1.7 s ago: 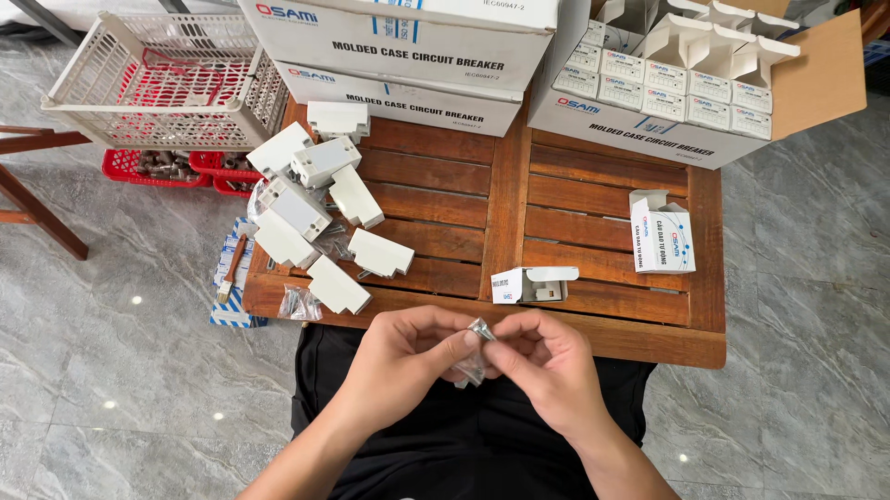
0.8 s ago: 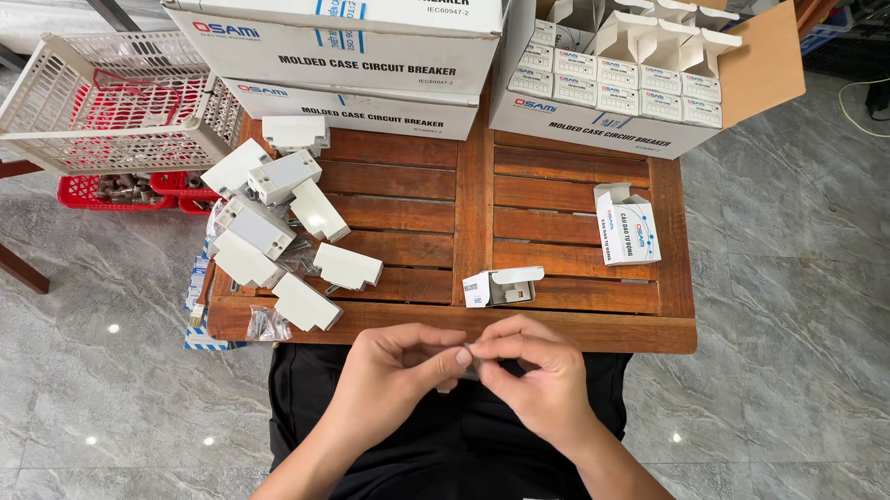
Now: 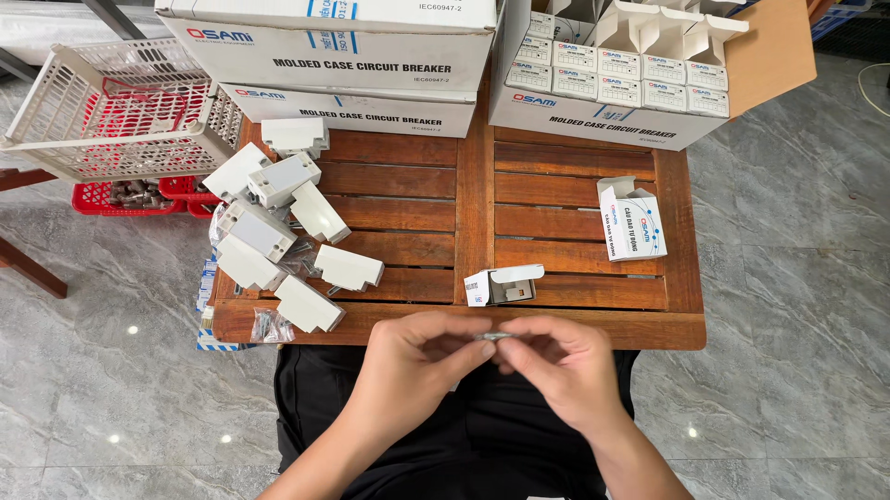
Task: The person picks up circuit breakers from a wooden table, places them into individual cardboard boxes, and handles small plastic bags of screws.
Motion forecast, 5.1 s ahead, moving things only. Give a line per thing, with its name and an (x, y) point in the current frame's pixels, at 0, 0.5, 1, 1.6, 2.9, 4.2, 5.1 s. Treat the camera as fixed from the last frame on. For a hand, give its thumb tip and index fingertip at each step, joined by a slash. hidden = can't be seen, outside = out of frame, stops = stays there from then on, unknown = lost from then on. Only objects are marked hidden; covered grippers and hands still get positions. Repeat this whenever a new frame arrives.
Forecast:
small white breaker box: (502, 286) (504, 271) (509, 281) (506, 283) outside (540, 1) (540, 1)
small white breaker box: (631, 224) (631, 224) (631, 224) (631, 224) (631, 224) (514, 231) (520, 224)
white circuit breaker: (348, 268) (348, 268) (348, 268) (348, 268) (348, 268) (355, 267) (490, 287)
left hand: (491, 350)/(490, 327) (486, 294)/(480, 276) (491, 296)/(493, 289) (499, 306)/(501, 285) (474, 309)/(475, 292) (355, 280)/(359, 259) (470, 278)/(480, 285)
right hand: (503, 348)/(502, 331) (508, 283)/(496, 286) (528, 285)/(540, 231) (515, 305)/(508, 285) outside (501, 268)/(527, 213) (486, 326)/(504, 240)

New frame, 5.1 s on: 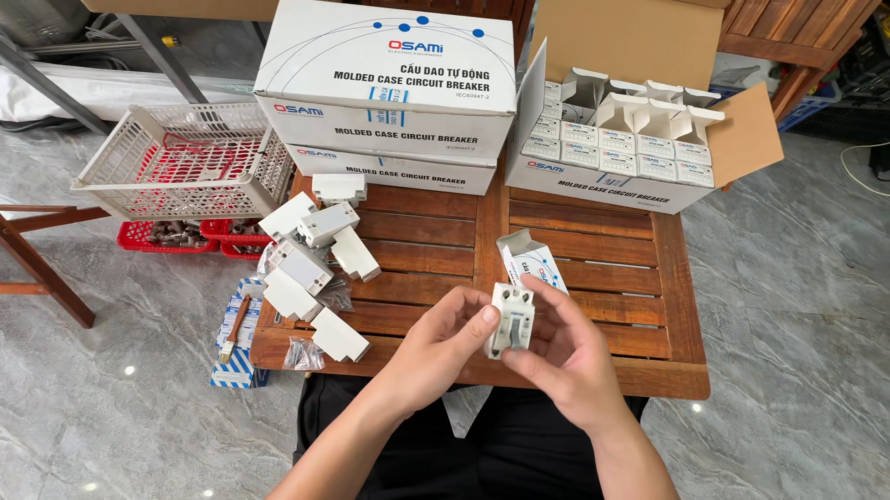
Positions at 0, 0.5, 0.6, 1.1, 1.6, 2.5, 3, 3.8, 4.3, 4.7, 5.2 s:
white circuit breaker: (510, 321) (508, 314) (520, 323) (538, 328) (524, 328) (541, 332) (498, 320) (514, 324) (531, 334) (528, 324) (518, 314)
left hand: (495, 309)/(501, 319) (506, 345)/(498, 292) (514, 365)/(513, 294) (531, 354)/(542, 303) (534, 368)/(524, 286) (535, 356)/(549, 332) (475, 299)/(523, 303) (525, 350)/(527, 293) (513, 382)/(512, 278) (521, 350)/(523, 314) (496, 307)/(516, 284)
right hand: (507, 355)/(522, 280) (535, 353)/(521, 287) (562, 356)/(515, 302) (522, 362)/(533, 290) (575, 339)/(536, 286) (551, 370)/(530, 288) (504, 358)/(517, 285) (515, 361)/(520, 288) (530, 387)/(539, 287) (513, 372)/(527, 292) (520, 349)/(527, 291)

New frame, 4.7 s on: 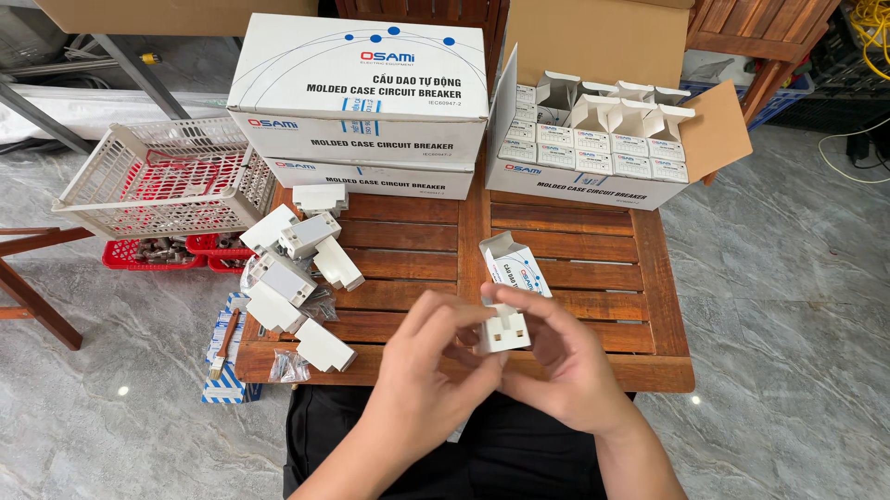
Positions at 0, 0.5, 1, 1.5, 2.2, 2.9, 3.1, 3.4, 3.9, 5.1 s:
small white breaker box: (515, 265) (515, 265) (515, 265) (515, 265) (515, 265) (515, 265) (515, 265) (522, 270) (524, 295) (525, 307)
white circuit breaker: (505, 328) (497, 318) (503, 335) (493, 346) (500, 358) (495, 325) (524, 307) (578, 261) (529, 230) (537, 287)
left hand: (497, 354)/(497, 318) (472, 312)/(492, 288) (504, 380)/(498, 289) (490, 342)/(501, 301) (480, 326)/(506, 325) (475, 304)/(487, 283) (520, 306)/(517, 276) (545, 308)/(503, 240) (498, 319)/(518, 270) (513, 352)/(513, 289)
right hand: (492, 376)/(502, 295) (500, 352)/(506, 295) (518, 345)/(515, 299) (501, 367)/(511, 346) (503, 358)/(514, 335) (488, 373)/(508, 315) (521, 345)/(537, 310) (587, 280)/(589, 252) (545, 214)/(530, 222) (541, 312)/(536, 299)

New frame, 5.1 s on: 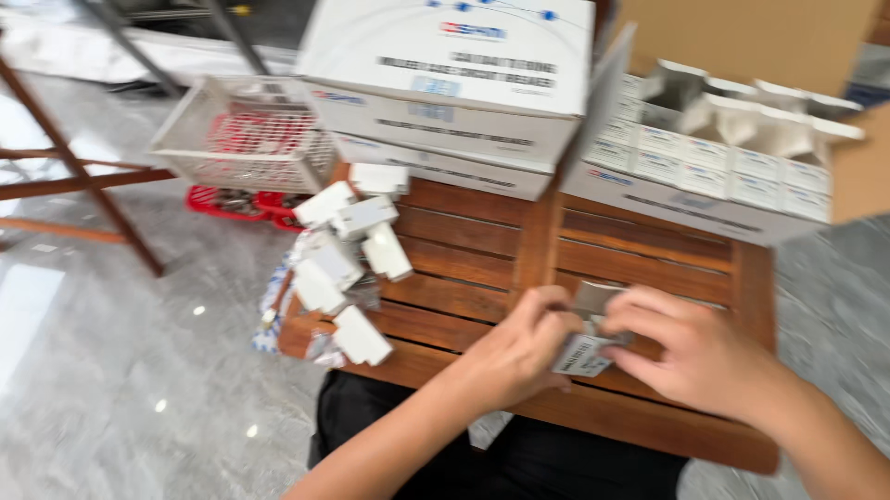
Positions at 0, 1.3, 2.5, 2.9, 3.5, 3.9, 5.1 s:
small white breaker box: (585, 342) (574, 314) (574, 314) (574, 314) (572, 317) (570, 302) (573, 321)
white circuit breaker: (606, 328) (573, 335) hidden hidden hidden hidden hidden
small plastic bag of screws: (324, 349) hidden (568, 350) (560, 357) (573, 329) hidden hidden
left hand: (562, 389)/(576, 323) (341, 376)/(340, 362) (568, 380)/(591, 351) (574, 389)/(579, 366) (558, 326)/(548, 311) (548, 329)/(549, 315) (565, 339)/(579, 313)
right hand: (605, 355)/(602, 339) (521, 401)/(519, 395) (580, 362)/(574, 357) (578, 362)/(574, 361) (595, 342)/(588, 330) (573, 323)/(565, 321) (597, 330)/(589, 316)

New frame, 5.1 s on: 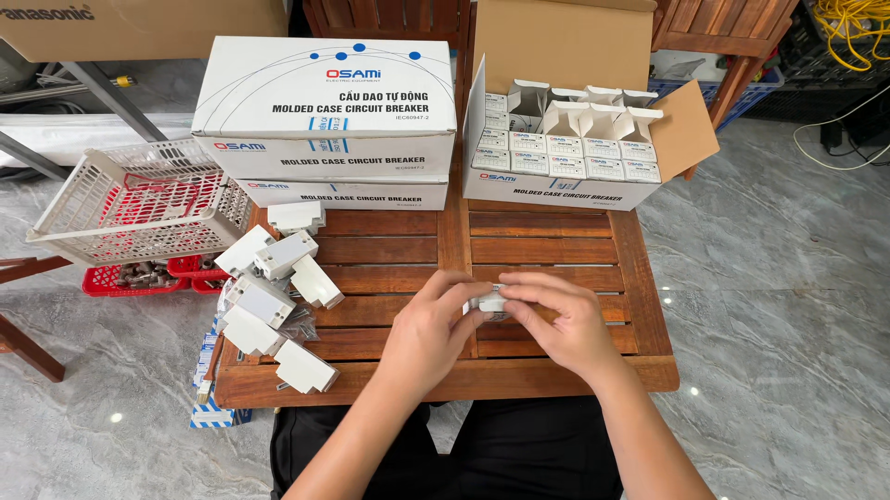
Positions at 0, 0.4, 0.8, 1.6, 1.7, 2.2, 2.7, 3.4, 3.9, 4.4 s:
small white breaker box: (488, 301) (490, 298) (490, 297) (600, 164) (636, 74) (560, 27) (578, 32) (533, 105) (511, 113) (511, 113)
small white breaker box: (527, 99) (527, 99) (527, 99) hidden hidden hidden (553, 66) (488, 320) (435, 329) (424, 320)
left hand: (481, 315)/(487, 290) (475, 309)/(486, 295) (474, 314)/(488, 296) (534, 90)/(541, 87) (530, 84)/(537, 78) (513, 79)/(518, 84) (529, 5)/(556, 1) (457, 357)/(460, 315) (343, 290)/(337, 268) (238, 383)/(234, 387)
right hand: (504, 301)/(494, 290) (505, 305)/(494, 295) (508, 311)/(495, 302) (610, 194)/(634, 150) (647, 105)/(679, 56) (570, 40)/(581, 5) (558, 64)/(563, 35) (536, 111)/(532, 98) (468, 346)/(460, 298) (284, 421)/(290, 349)

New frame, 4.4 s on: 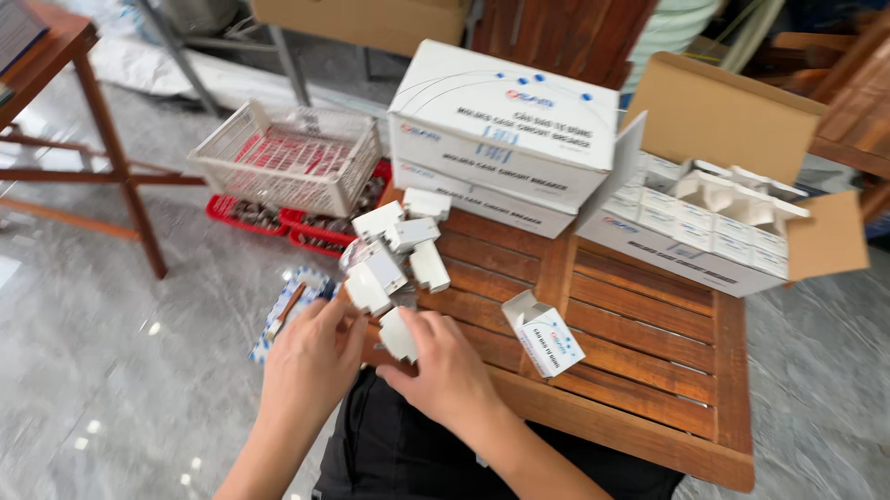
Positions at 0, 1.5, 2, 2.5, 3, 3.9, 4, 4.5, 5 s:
white circuit breaker: (399, 333) (590, 341) (574, 352) (589, 341) (585, 355) (561, 353) (563, 355) (568, 362) (556, 346)
left hand: (359, 323)/(354, 325) (613, 387)/(607, 271) (594, 340)/(596, 322) (608, 382)/(598, 276) (602, 356)/(597, 318) (559, 304)/(600, 337) (560, 302)/(606, 329) (565, 313)/(605, 328) (559, 317)/(573, 323)
right hand: (382, 370)/(402, 310) (603, 368)/(602, 315) (591, 367)/(608, 329) (601, 367)/(617, 306) (580, 370)/(603, 331) (583, 379)/(596, 326) (580, 379)/(594, 331) (579, 377)/(600, 335) (567, 377)/(596, 326)

